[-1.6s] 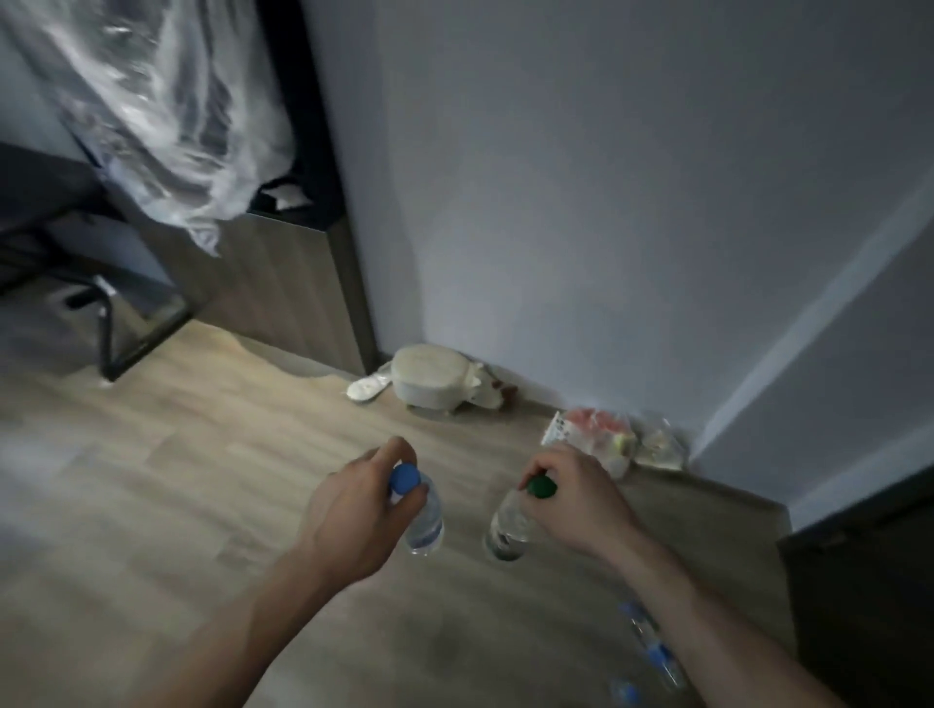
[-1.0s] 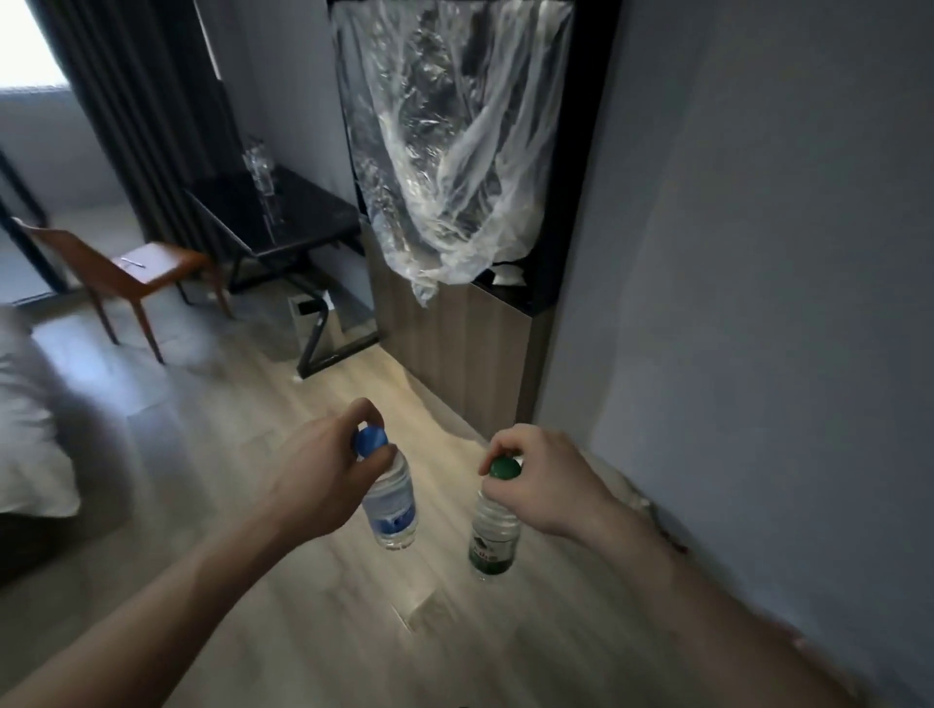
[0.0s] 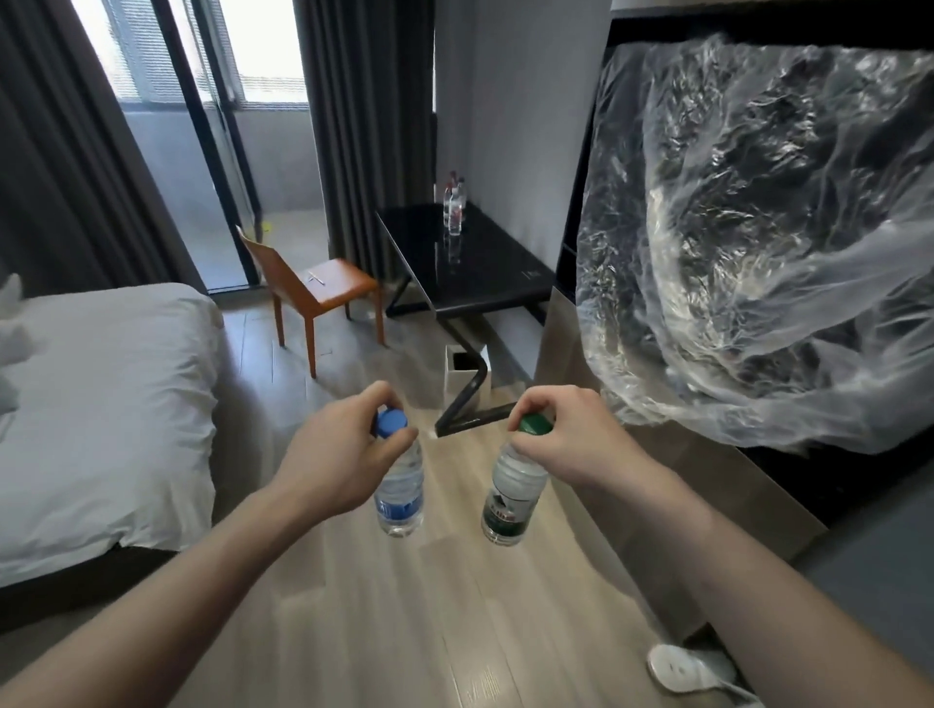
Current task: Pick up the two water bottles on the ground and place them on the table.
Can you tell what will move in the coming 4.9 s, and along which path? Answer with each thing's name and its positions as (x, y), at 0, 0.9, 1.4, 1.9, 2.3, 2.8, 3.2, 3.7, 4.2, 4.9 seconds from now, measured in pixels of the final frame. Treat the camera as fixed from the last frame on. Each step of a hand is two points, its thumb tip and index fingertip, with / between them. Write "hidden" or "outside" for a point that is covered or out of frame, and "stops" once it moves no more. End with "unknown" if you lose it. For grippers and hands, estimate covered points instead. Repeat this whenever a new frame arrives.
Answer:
blue-capped water bottle: (398, 479) (361, 251) (346, 207) (364, 188) (373, 174) (383, 162) (399, 162) (405, 166) stops
green-capped water bottle: (515, 486) (420, 236) (386, 196) (400, 180) (401, 167) (404, 158) (418, 158) (417, 163) stops
left hand: (421, 432)/(402, 426) (365, 216)/(355, 215) (353, 193)/(346, 188) (368, 177)/(361, 175) (375, 167)/(372, 163) (390, 164)/(389, 162) (405, 163)/(403, 161) (412, 172)/(412, 169) (417, 176)/(419, 174) (417, 172)/(424, 171)
right hand: (518, 440)/(515, 436) (416, 228)/(415, 226) (394, 199)/(395, 195) (405, 187)/(405, 183) (406, 176)/(407, 173) (416, 174)/(418, 171) (428, 174)/(428, 170) (425, 179)/(426, 176) stops

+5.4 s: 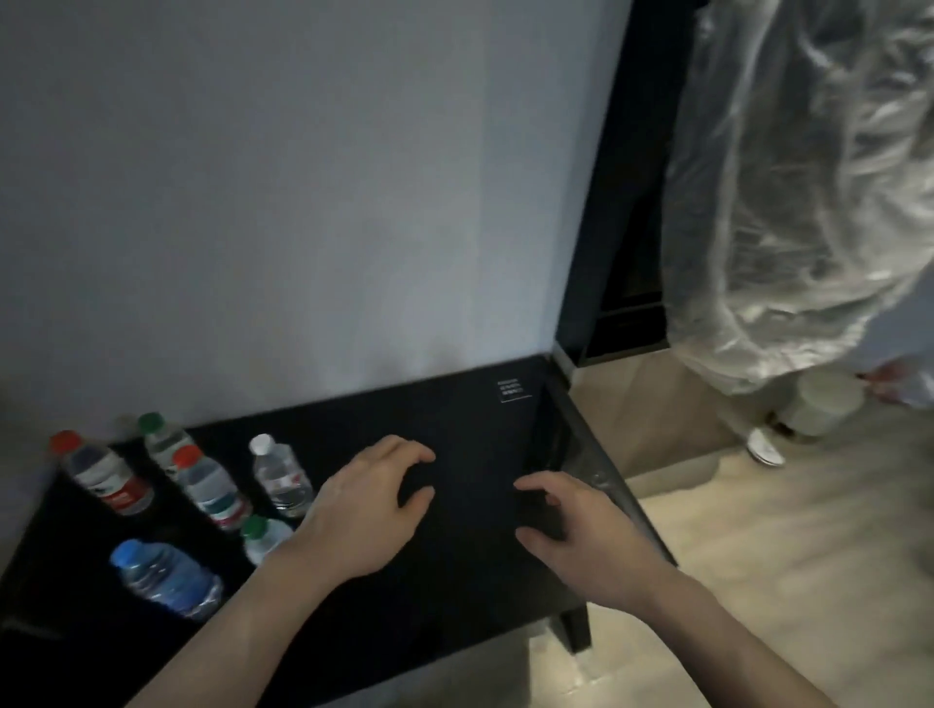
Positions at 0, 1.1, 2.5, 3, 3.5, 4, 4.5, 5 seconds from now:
left hand: (443, 488)/(444, 453) outside outside outside outside outside outside outside
right hand: (525, 533)/(521, 484) outside outside outside outside outside outside outside

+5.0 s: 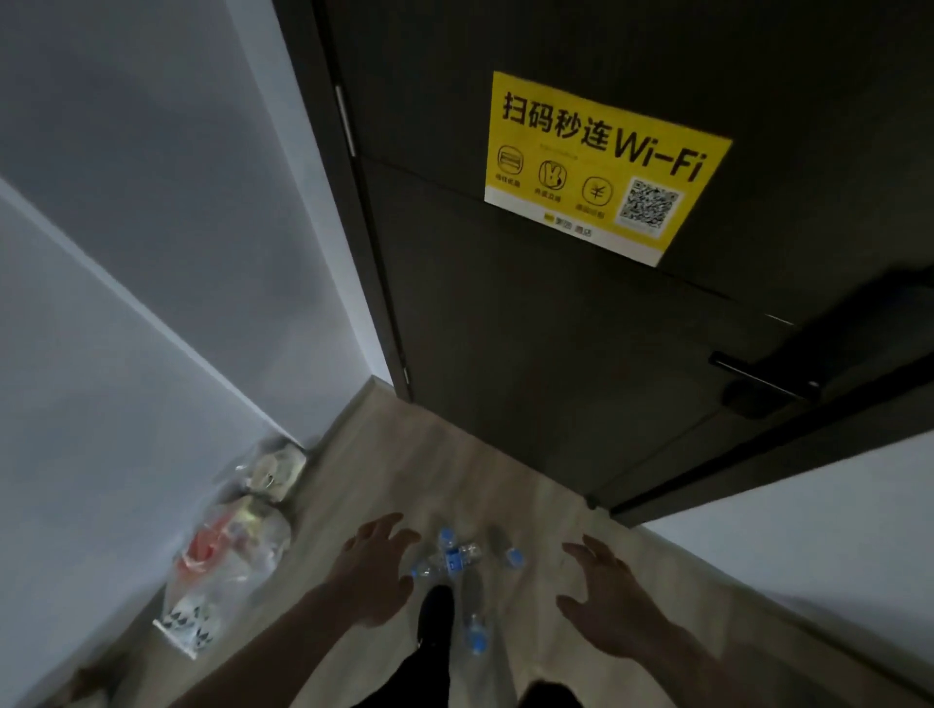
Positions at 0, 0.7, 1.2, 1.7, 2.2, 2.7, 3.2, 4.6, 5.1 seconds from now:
blue-capped water bottle: (447, 542) (447, 542) (449, 535) (455, 538) (473, 502) (469, 503) (489, 557) hidden hidden
blue-capped water bottle: (512, 556) (512, 556) (510, 560) (514, 560) (532, 529) (546, 520) (561, 544) hidden hidden
left hand: (414, 573)/(420, 529) (455, 534)/(454, 510) (454, 540)/(454, 523) (458, 530)/(459, 526) (472, 494)/(474, 486) (468, 496)/(476, 484) (500, 574)/(513, 551) unknown
right hand: (554, 592)/(564, 536) (526, 545)/(533, 531) (501, 557)/(508, 545) (512, 557)/(516, 548) (531, 520)/(534, 513) (559, 509)/(560, 497) (576, 556)/(585, 555) unknown

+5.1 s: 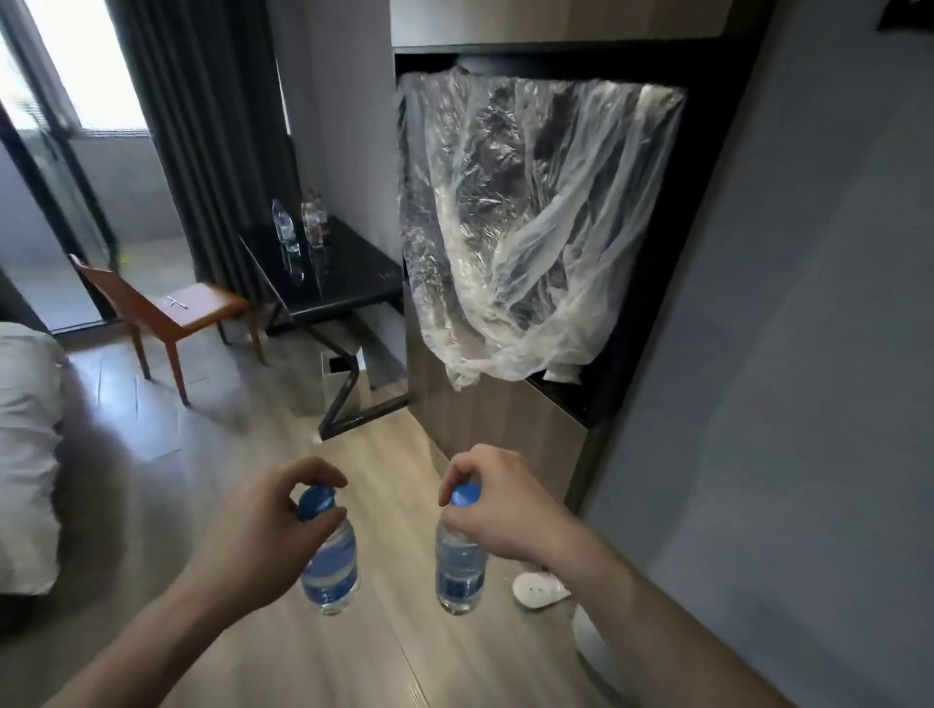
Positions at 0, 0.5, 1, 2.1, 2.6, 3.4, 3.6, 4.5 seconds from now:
blue-capped water bottle: (328, 555) (250, 396) (239, 315) (197, 221) (206, 204) (196, 185) (203, 185) (254, 192)
blue-capped water bottle: (461, 555) (356, 423) (323, 349) (257, 246) (258, 232) (249, 214) (253, 213) (292, 225)
left hand: (349, 513)/(351, 491) (267, 371)/(265, 353) (250, 295)/(249, 282) (202, 209)/(202, 199) (207, 194)/(208, 187) (199, 180)/(201, 175) (207, 182)/(211, 177) (258, 193)/(259, 190)
right hand: (453, 513)/(445, 508) (333, 370)/(332, 365) (301, 299)/(299, 297) (237, 210)/(238, 207) (241, 199)/(239, 196) (234, 185)/(235, 183) (240, 184)/(241, 181) (281, 199)/(280, 195)

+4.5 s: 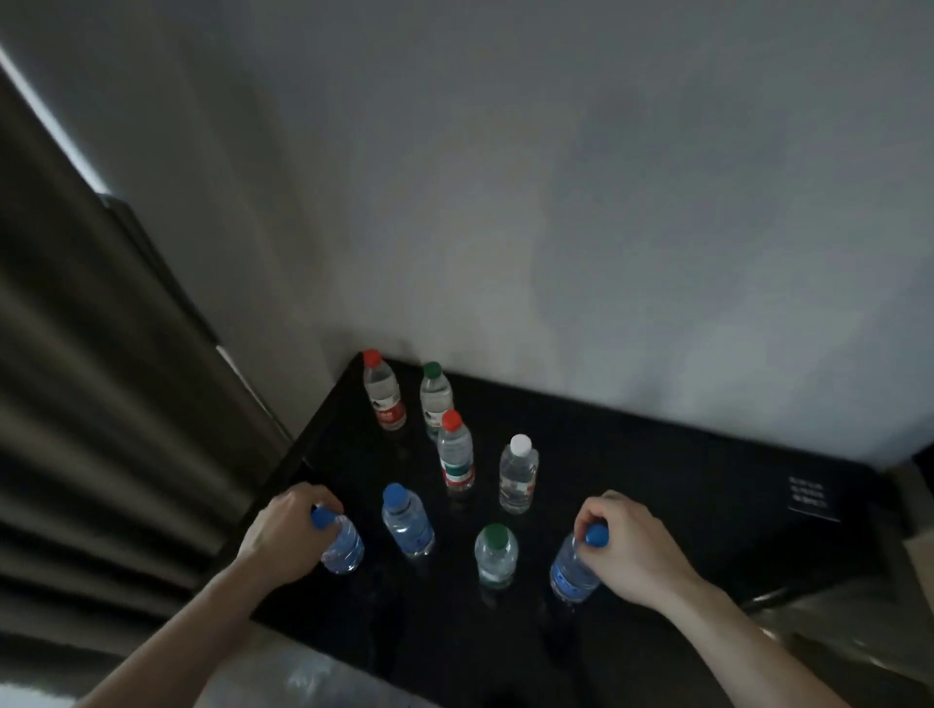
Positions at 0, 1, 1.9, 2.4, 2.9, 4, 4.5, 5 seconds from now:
blue-capped water bottle: (337, 540) (362, 483) (427, 665) hidden hidden hidden hidden hidden
blue-capped water bottle: (578, 565) (556, 554) (563, 560) (563, 560) hidden hidden hidden hidden
left hand: (339, 525)/(343, 514) (364, 475)/(371, 463) outside outside unknown
right hand: (577, 549)/(579, 543) (549, 537)/(541, 517) outside unknown

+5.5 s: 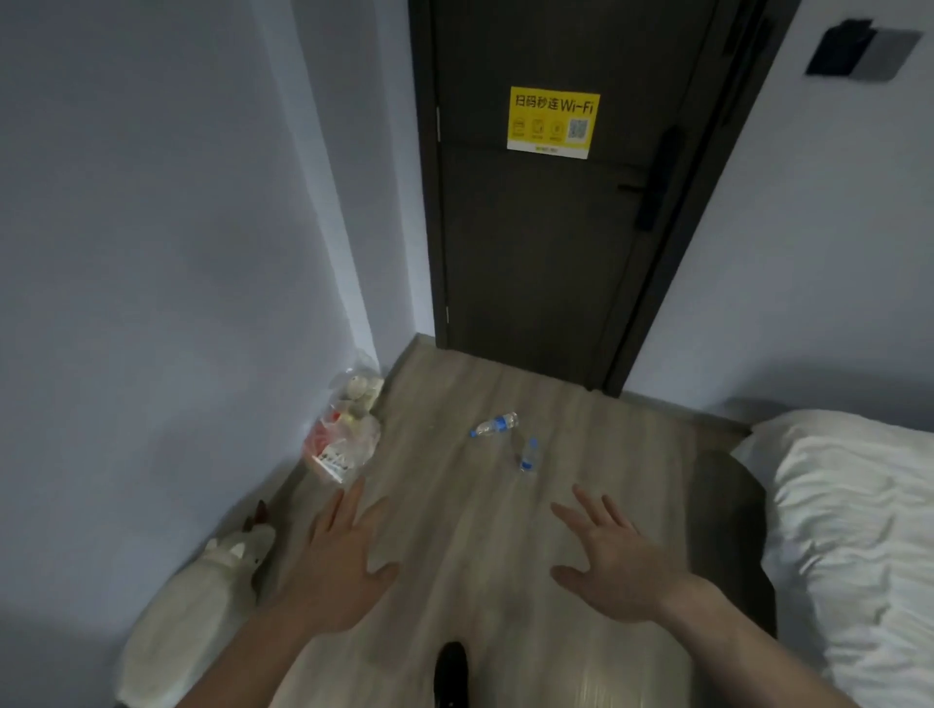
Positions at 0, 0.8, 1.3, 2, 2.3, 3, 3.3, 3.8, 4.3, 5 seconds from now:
clear water bottle with blue label: (495, 425) (495, 425) (495, 425) (495, 425) (495, 425) (495, 425) (500, 422) (505, 383) (508, 297) (503, 329)
blue-capped water bottle: (527, 454) (527, 454) (527, 454) (527, 454) (527, 454) (530, 454) (530, 452) (546, 391) (553, 322) (531, 309)
left hand: (401, 560)/(386, 492) (496, 337)/(491, 311) (479, 299)/(475, 286) (485, 340)/(481, 337) (491, 376)/(488, 372) (486, 431)/(486, 430) (485, 428)/(488, 429) (510, 370)/(509, 374) (514, 288)/(515, 291) (502, 318)/(502, 315)
right hand: (551, 565)/(553, 495) (572, 347)/(574, 326) (549, 303)/(555, 290) (542, 343)/(545, 345) (538, 384)/(541, 385) (528, 440)/(533, 438) (530, 435)/(534, 437) (545, 372)/(551, 372) (556, 297)/(558, 301) (543, 288)/(536, 288)

